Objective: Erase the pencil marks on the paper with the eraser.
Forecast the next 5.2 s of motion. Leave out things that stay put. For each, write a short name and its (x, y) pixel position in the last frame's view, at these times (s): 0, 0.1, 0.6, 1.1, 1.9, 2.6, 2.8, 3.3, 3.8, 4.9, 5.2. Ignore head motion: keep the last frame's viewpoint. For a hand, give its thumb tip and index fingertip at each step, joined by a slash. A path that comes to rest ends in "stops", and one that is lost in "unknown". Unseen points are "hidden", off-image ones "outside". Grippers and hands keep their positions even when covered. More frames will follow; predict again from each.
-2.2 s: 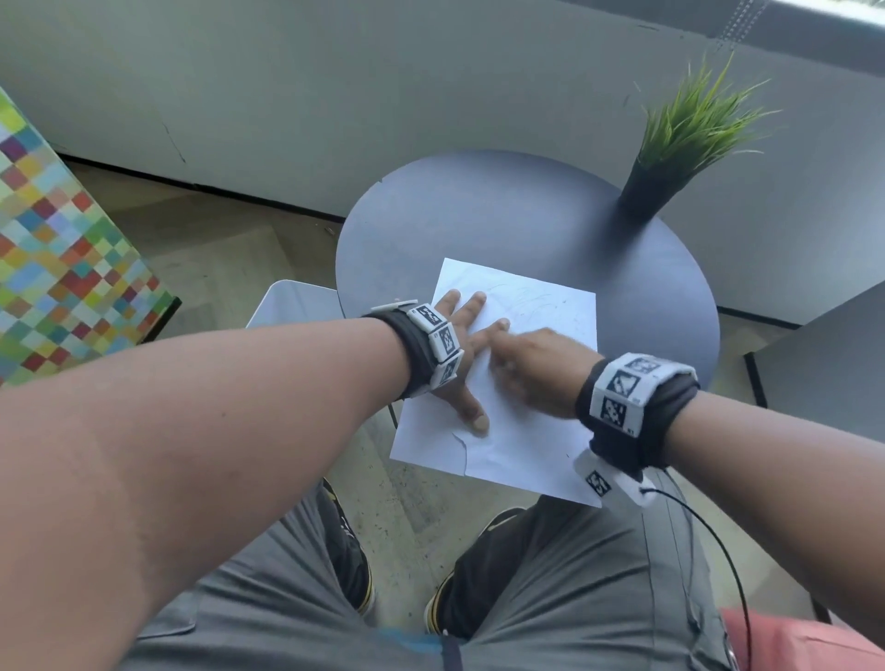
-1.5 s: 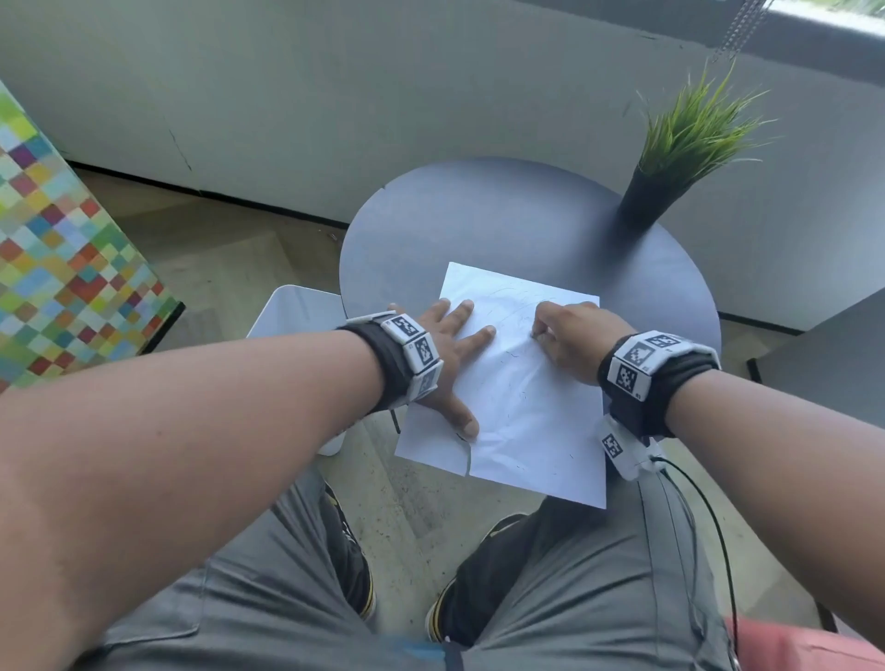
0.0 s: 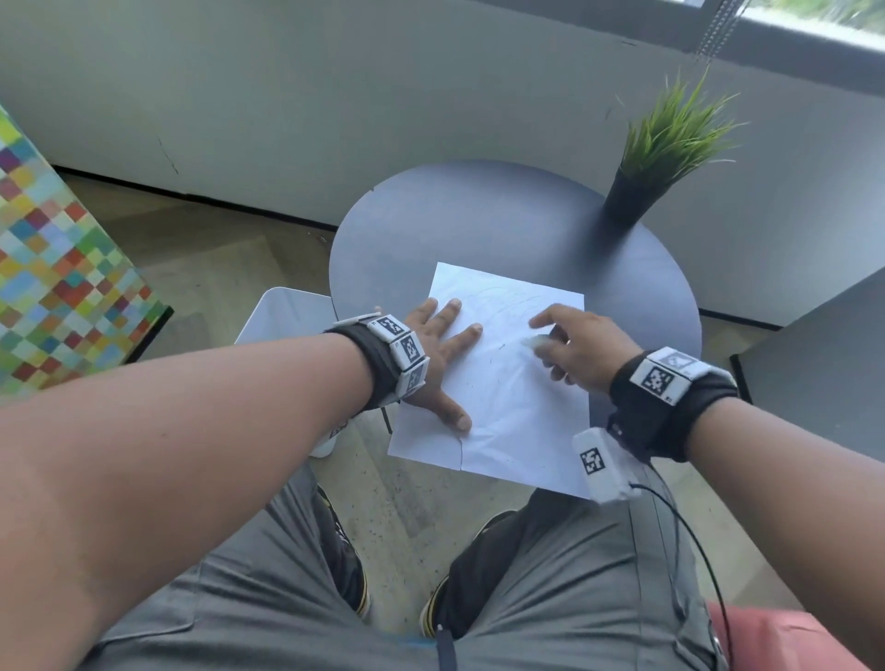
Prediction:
white sheet of paper: (501, 375) (501, 375) (499, 382) (522, 361) (534, 383) stops
small white eraser: (538, 343) (508, 366) (560, 364) (529, 356) hidden hidden hidden hidden hidden hidden hidden
left hand: (474, 428)/(479, 321) (482, 427)/(480, 323) (438, 429)/(454, 339) (474, 405)/(467, 315) (462, 403)/(484, 318) (452, 411)/(481, 321) (452, 412)/(484, 320) (448, 412)/(484, 317) (446, 409)/(493, 322) (450, 410)/(504, 324) (452, 411)/(503, 325)
right hand: (537, 344)/(533, 335) (510, 371)/(511, 364) (556, 364)/(557, 360) (533, 353)/(536, 353) (494, 340)/(488, 337) (486, 365)/(474, 356) (496, 351)/(484, 344) (472, 395)/(458, 390) (515, 348)/(506, 349) (508, 388)/(505, 384) (504, 394)/(507, 392)

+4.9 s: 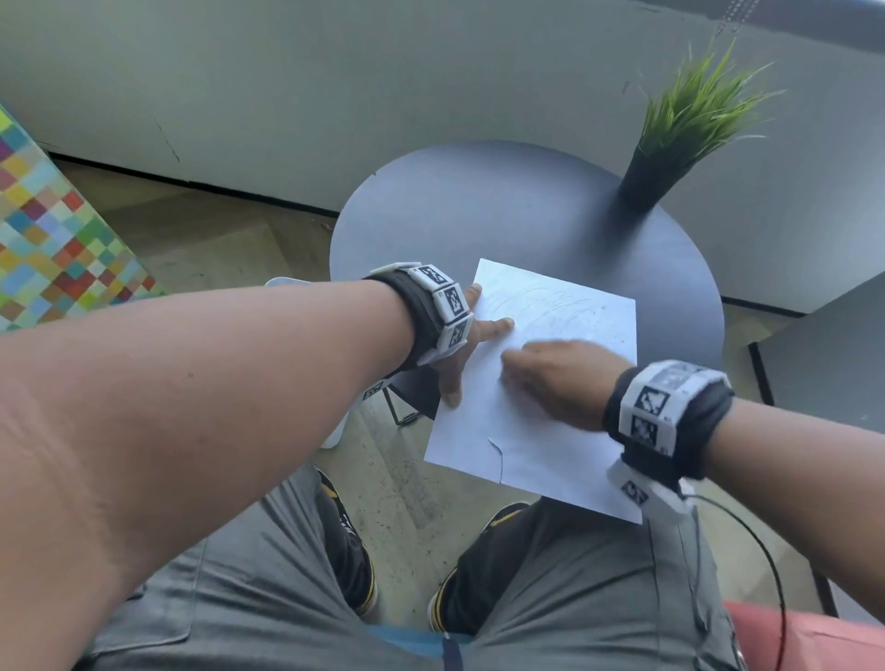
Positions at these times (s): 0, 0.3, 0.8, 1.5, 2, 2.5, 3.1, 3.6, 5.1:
left hand: (456, 407)/(513, 316) (458, 408)/(512, 317) (462, 406)/(507, 317) (461, 399)/(502, 297) (463, 400)/(509, 294) (455, 401)/(502, 299) (457, 399)/(506, 300) (457, 402)/(513, 304) (495, 417)/(510, 306)
right hand: (517, 384)/(513, 380) (513, 390)/(516, 389) (538, 362)/(535, 363) (501, 340)/(497, 338) (499, 327)/(484, 322) (494, 362)/(491, 363) (496, 357)/(488, 355) (537, 331)/(532, 330) (545, 340)/(543, 343)

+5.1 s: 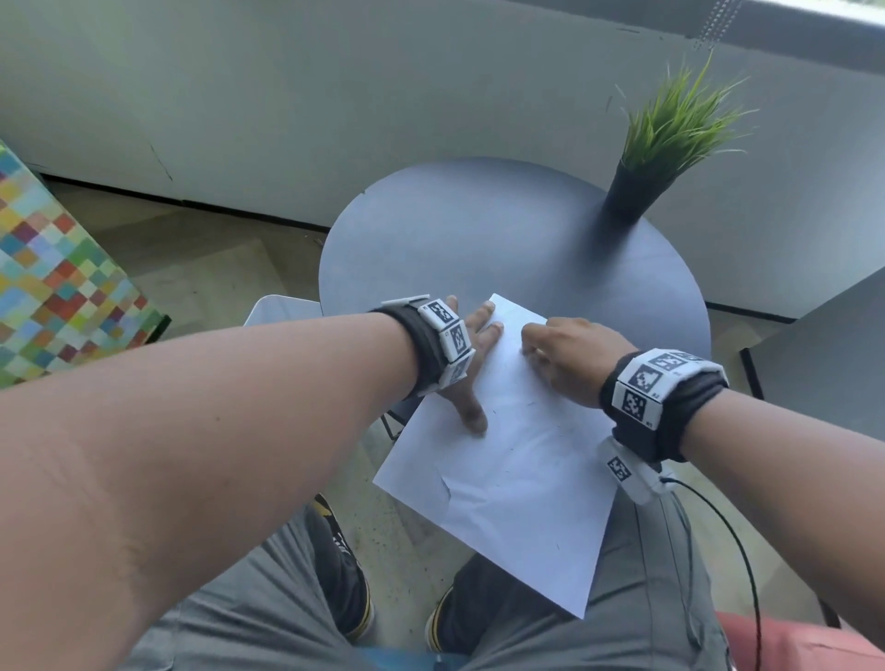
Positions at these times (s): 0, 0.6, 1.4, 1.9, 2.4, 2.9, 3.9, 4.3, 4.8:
left hand: (485, 433)/(499, 321) (480, 437)/(525, 333) (484, 439)/(526, 333) (485, 439)/(526, 335) (486, 437)/(530, 333) (503, 440)/(528, 334) (520, 440)/(520, 338) (520, 442)/(531, 330) (527, 449)/(535, 332)
right hand: (533, 355)/(532, 357) (546, 370)/(537, 368) (515, 418)/(506, 417) (560, 367)/(554, 369) (531, 401)/(526, 388) (544, 382)/(547, 380) (537, 438)/(526, 431) (544, 396)/(544, 391) (525, 410)/(518, 404)

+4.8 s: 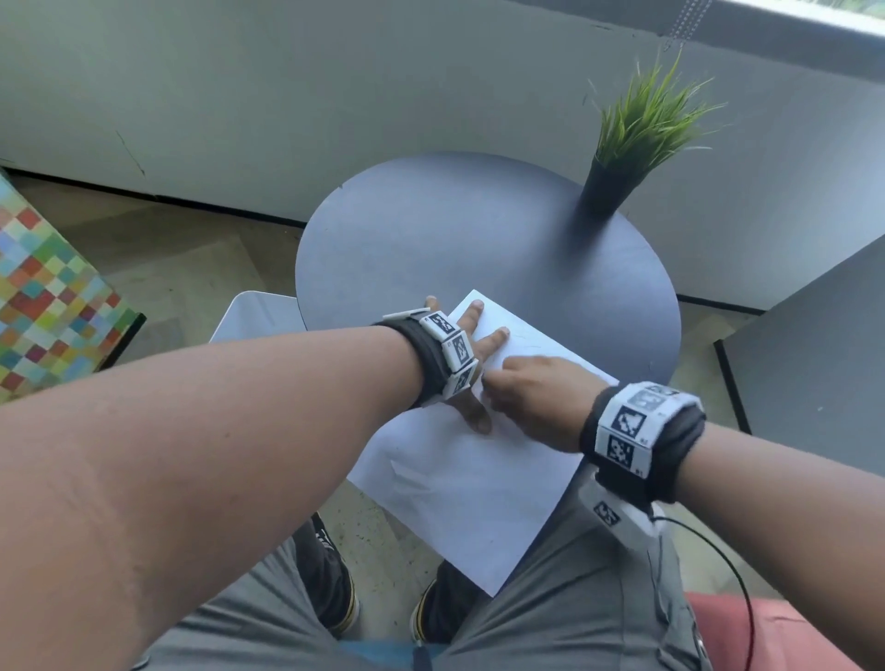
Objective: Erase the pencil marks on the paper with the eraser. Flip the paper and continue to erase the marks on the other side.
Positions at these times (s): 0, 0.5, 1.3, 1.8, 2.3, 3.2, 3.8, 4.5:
white sheet of paper: (480, 433) (480, 433) (480, 433) (480, 433) (480, 433) (480, 433) (480, 433) (448, 424)
small white eraser: hidden hidden hidden hidden hidden (556, 371) (583, 364) (612, 356)
left hand: (503, 438)/(512, 324) (497, 437)/(514, 326) (498, 434)/(524, 330) (496, 436)/(522, 330) (499, 437)/(523, 331) (510, 433)/(513, 328) (499, 441)/(515, 335) (437, 356)/(443, 311)
right hand: (502, 400)/(496, 395) (537, 368)/(529, 362) (551, 370)/(546, 368) (524, 419)/(521, 417) (553, 381)/(554, 382) (554, 374)/(555, 375) (536, 427)/(533, 420) (603, 354)/(605, 345)

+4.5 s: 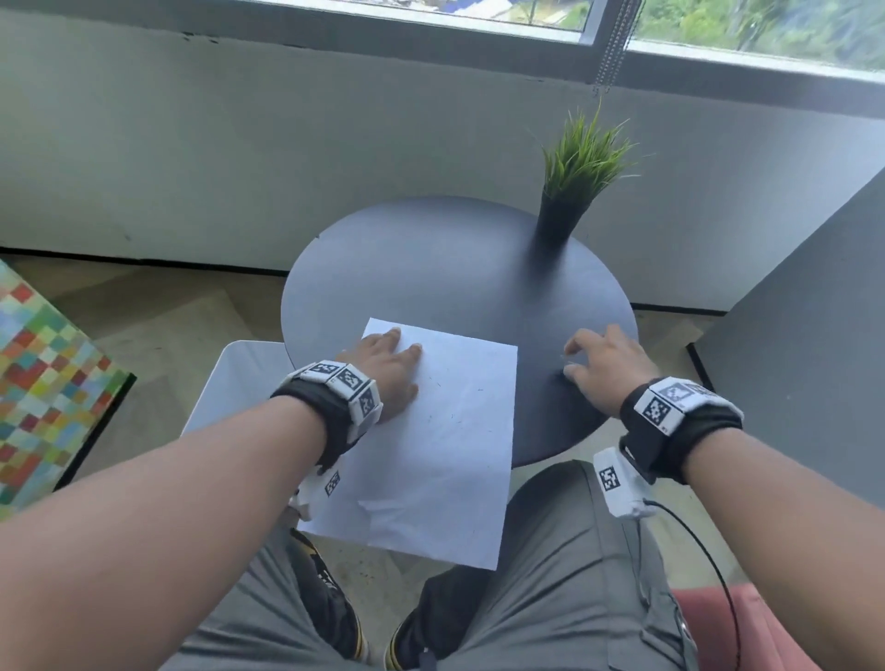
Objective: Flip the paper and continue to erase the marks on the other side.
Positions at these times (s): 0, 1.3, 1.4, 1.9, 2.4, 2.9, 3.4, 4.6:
white sheet of paper: (422, 436) (462, 246) (447, 303) (421, 315) (442, 381) (481, 382) (495, 381) (507, 403)
small white eraser: (574, 365) (570, 368) (570, 368) (570, 368) (507, 355) (447, 343) (437, 353) hidden
left hand: (416, 382)/(419, 340) (360, 246)/(355, 247) (371, 295)/(369, 296) (362, 328)/(354, 332) (359, 359)/(348, 316) (430, 423)/(424, 387) (402, 413)/(407, 334) (398, 421)/(420, 326)
right hand: (567, 365)/(568, 357) (558, 289)/(553, 296) (541, 312)/(543, 327) (554, 335)/(547, 326) (559, 356)/(566, 348) (460, 343)/(455, 349) (447, 366)/(442, 365) (419, 378)/(412, 379)

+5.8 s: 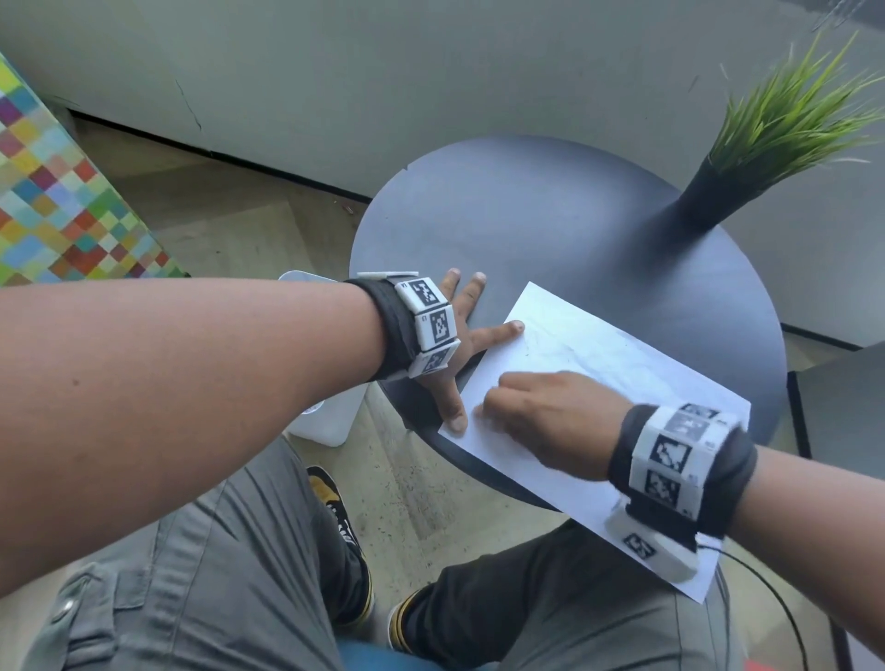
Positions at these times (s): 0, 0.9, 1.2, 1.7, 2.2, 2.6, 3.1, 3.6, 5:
white sheet of paper: (599, 427) (599, 427) (599, 427) (599, 427) (589, 448) (591, 448) (608, 475) (607, 483) (607, 483)
left hand: (463, 431)/(520, 314) (460, 432)/(522, 314) (462, 432)/(524, 315) (478, 434)/(526, 314) (489, 437)/(524, 313) (489, 440)/(524, 312) (499, 421)/(523, 311) (494, 424)/(525, 308) (496, 430)/(528, 306)
right hand: (509, 423)/(488, 421) (517, 424)/(496, 422) (524, 426)/(502, 424) (548, 381)/(543, 381) (527, 421)/(509, 416) (525, 417)/(501, 408) (545, 416)/(527, 400) (526, 375)/(515, 370) (512, 414)/(504, 409)

